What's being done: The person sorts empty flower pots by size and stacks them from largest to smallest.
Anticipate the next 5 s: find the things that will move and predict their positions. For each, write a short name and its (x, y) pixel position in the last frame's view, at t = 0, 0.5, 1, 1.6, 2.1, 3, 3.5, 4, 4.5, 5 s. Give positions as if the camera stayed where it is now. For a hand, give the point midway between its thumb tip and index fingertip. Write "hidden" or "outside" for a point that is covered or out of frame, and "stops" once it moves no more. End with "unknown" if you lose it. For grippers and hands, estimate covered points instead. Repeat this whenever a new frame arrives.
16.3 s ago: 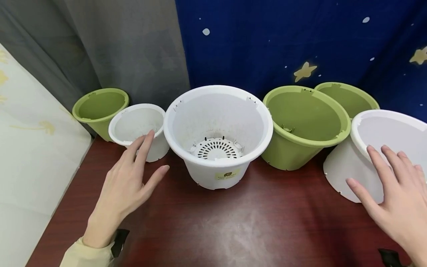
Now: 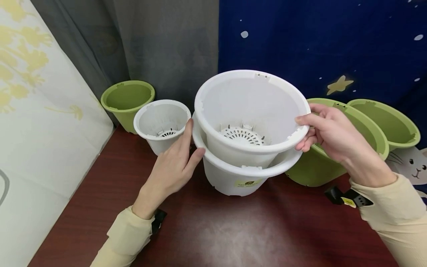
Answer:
second-largest white flower pot: (251, 119) (249, 125) (248, 128) (247, 129) (246, 130) (249, 132) stops
right hand: (291, 115) (288, 118) (285, 122) (282, 124) (283, 124) (287, 124) (287, 120) (288, 120) (298, 116) (314, 111)

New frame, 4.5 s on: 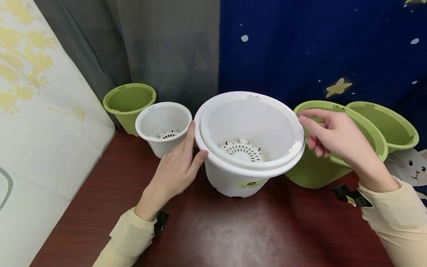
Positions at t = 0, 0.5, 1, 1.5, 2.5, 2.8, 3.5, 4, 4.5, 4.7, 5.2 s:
right hand: (297, 118) (313, 113) (333, 113) (349, 115) (385, 120) (394, 125) (399, 135) (389, 140) (374, 143) (367, 144) (367, 144)

